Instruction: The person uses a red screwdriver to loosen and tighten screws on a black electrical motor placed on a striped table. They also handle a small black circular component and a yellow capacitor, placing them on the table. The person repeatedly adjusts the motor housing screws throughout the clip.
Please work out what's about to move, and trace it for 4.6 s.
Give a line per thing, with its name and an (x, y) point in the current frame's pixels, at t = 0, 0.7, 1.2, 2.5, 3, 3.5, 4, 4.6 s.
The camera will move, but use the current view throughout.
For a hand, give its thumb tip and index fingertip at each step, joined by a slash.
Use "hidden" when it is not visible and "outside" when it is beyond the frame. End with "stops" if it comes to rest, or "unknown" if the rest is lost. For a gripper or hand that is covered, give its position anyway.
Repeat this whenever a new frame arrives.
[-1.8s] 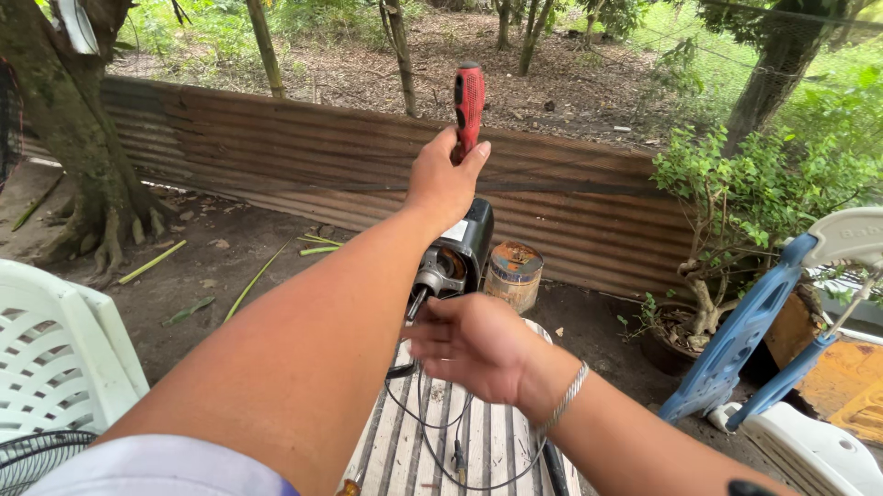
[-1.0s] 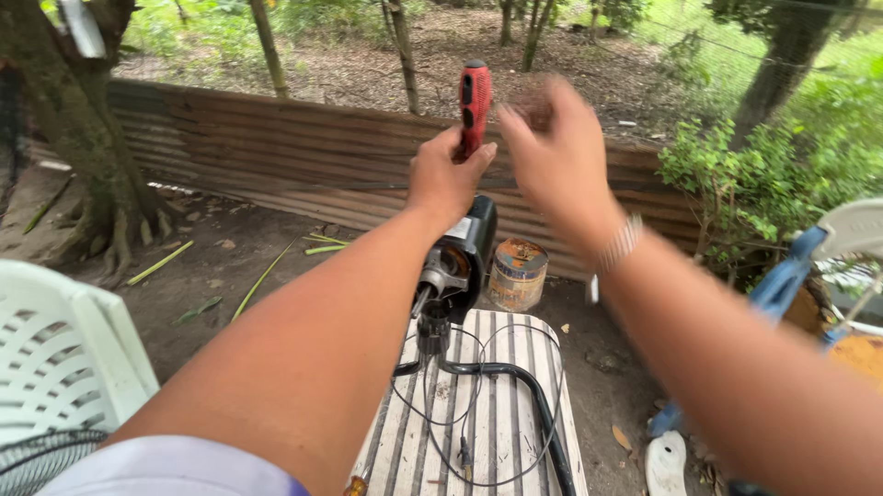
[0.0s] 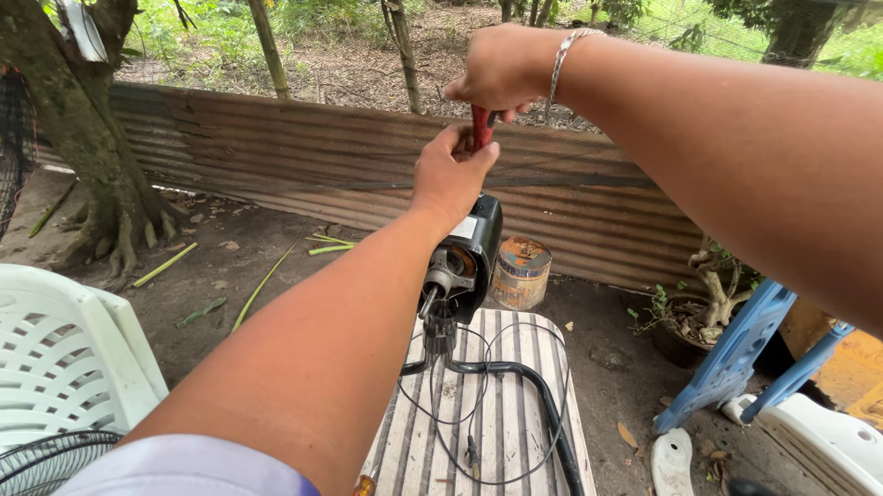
left hand: (495, 148)/(485, 140) (494, 149)/(487, 144) (490, 149)/(487, 141) (492, 153)/(483, 140) (496, 152)/(483, 147) (490, 149)/(482, 143) (492, 150)/(487, 137) (449, 136)/(466, 132)
right hand: (451, 95)/(495, 116) (476, 138)/(479, 120) (468, 125)/(475, 110) (464, 87)/(465, 72) (484, 65)/(475, 65) (470, 65)/(461, 69) (482, 59)/(475, 67) (486, 65)/(479, 73)

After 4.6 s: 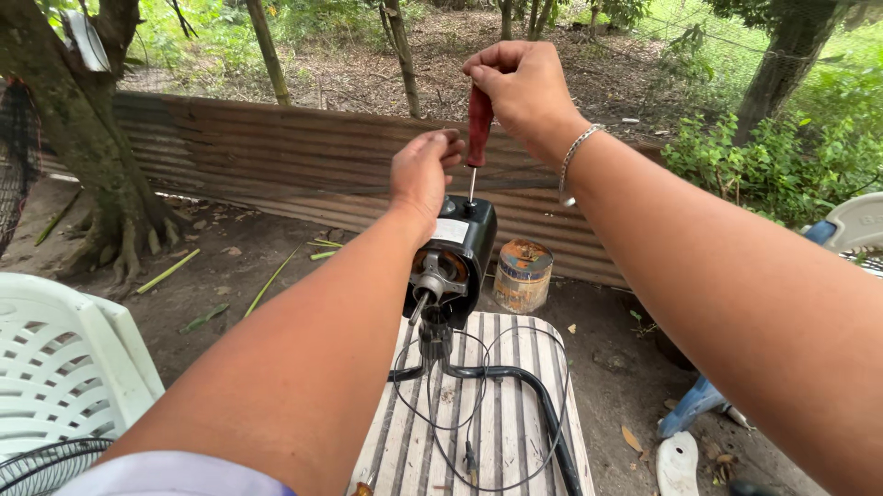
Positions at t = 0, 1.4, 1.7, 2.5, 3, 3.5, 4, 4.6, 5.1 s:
left hand: (439, 139)/(456, 134) (486, 157)/(472, 143) (484, 160)/(471, 151) (485, 154)/(478, 141) (487, 148)/(486, 139) (488, 160)/(472, 155) (478, 151)/(474, 138) (486, 153)/(478, 139) (491, 158)/(480, 150)
right hand: (472, 67)/(466, 75) (461, 72)/(464, 68) (468, 72)/(470, 60) (473, 77)/(480, 69) (467, 68)/(478, 65) (449, 75)/(467, 74) (463, 80)/(464, 71) (475, 76)/(468, 68) (471, 77)/(472, 73)

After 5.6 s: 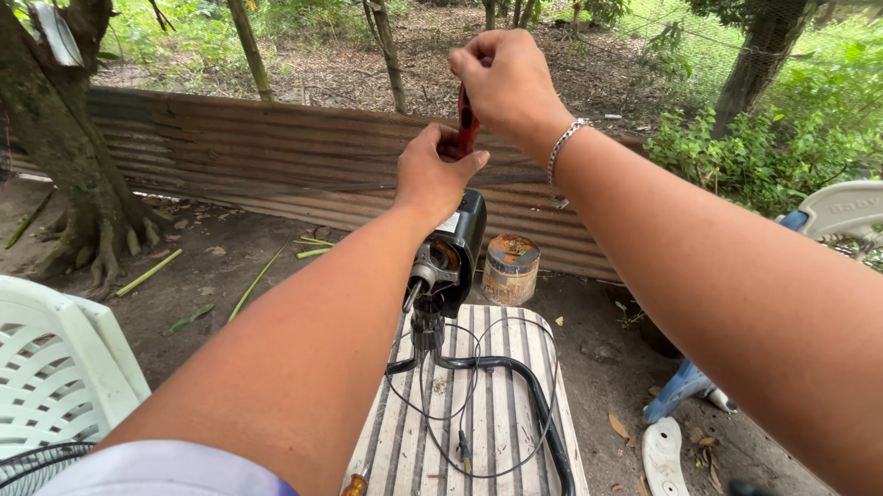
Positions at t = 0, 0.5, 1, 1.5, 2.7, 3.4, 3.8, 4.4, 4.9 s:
left hand: (481, 157)/(464, 149) (471, 147)/(466, 136) (470, 145)/(468, 135) (472, 148)/(464, 137) (480, 154)/(469, 141) (476, 151)/(461, 142) (468, 143)/(467, 131) (474, 152)/(461, 148) (470, 146)/(467, 137)
right hand: (464, 58)/(465, 72) (466, 63)/(463, 56) (458, 68)/(457, 55) (472, 69)/(464, 54) (468, 63)/(470, 61) (461, 47)/(471, 67) (457, 60)/(464, 60) stops

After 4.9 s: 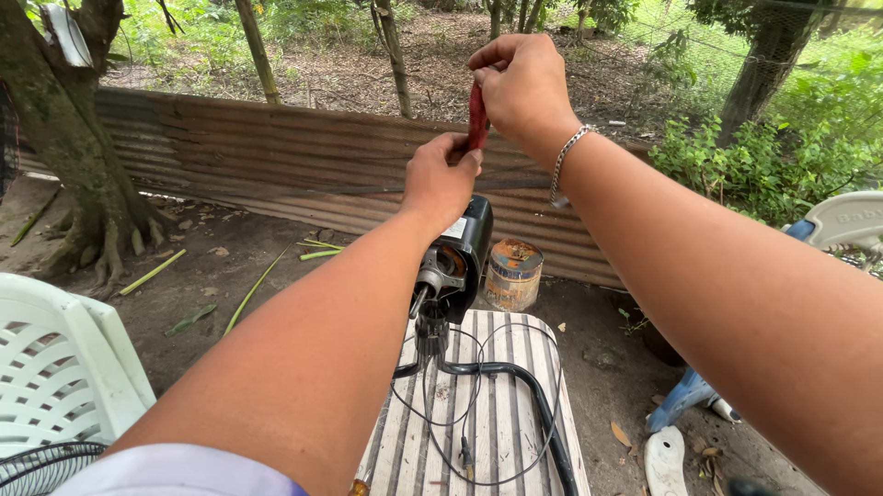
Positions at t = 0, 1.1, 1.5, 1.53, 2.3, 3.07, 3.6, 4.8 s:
red-handled screwdriver: (476, 124) (471, 124) (479, 121) (480, 123) (583, 164) (467, 480) (473, 486) hidden
left hand: (480, 153)/(477, 144) (482, 152)/(474, 144) (481, 158)/(472, 146) (481, 158)/(473, 146) (481, 189)/(478, 167) (424, 486)/(414, 468) (375, 447)/(371, 435) (488, 243)/(459, 202)
right hand: (482, 70)/(476, 68) (467, 84)/(465, 63) (461, 90)/(468, 79) (460, 94)/(469, 87) (539, 101)/(535, 142) (454, 451)/(463, 462) (477, 470)/(493, 459) (467, 203)/(478, 198)

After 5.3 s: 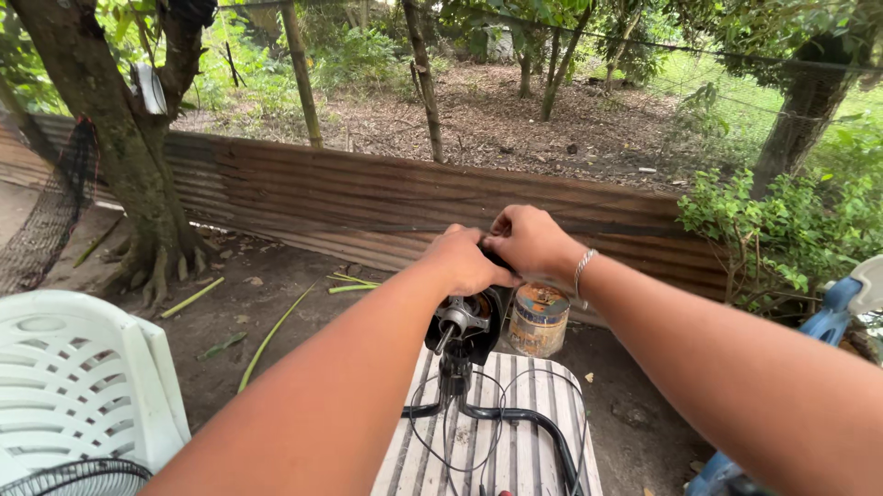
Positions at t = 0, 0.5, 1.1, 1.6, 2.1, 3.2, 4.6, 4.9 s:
small black knob: (490, 249) hidden hidden hidden (478, 209) (506, 304) outside outside
left hand: (522, 287)/(482, 244) (527, 277)/(502, 251) (518, 286)/(484, 243) (514, 282)/(475, 256) (469, 242)/(456, 225) (492, 288)/(500, 298) outside (386, 380)/(373, 382)
right hand: (490, 246)/(502, 241) (509, 256)/(509, 250) (486, 238)/(504, 243) (459, 192)/(482, 204) (465, 191)/(479, 211) (533, 289)/(518, 303) outside (544, 383)/(537, 393)

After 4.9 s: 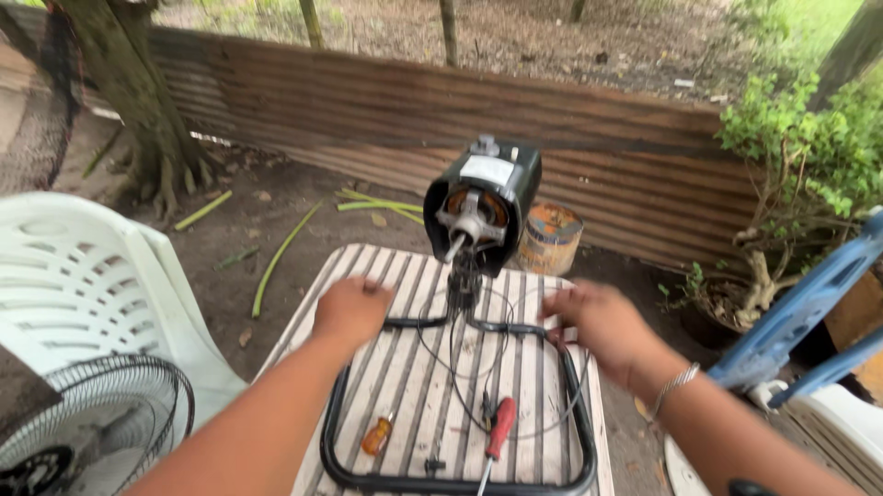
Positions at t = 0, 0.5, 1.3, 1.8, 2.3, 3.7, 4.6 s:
stubby amber-yellow screwdriver: (377, 435) hidden hidden hidden hidden (447, 417) (453, 353)
left hand: (389, 291)/(377, 293) (492, 145)/(472, 137) (490, 152)/(481, 158) (485, 164)/(472, 152) (483, 164)/(472, 146) (442, 399)/(439, 402) (437, 339)/(449, 341)
right hand: (551, 297)/(543, 307) (515, 143)/(511, 136) (507, 161)/(497, 157) (507, 159)/(499, 160) (505, 162)/(498, 160) (448, 438)/(442, 418) (451, 357)/(465, 369)

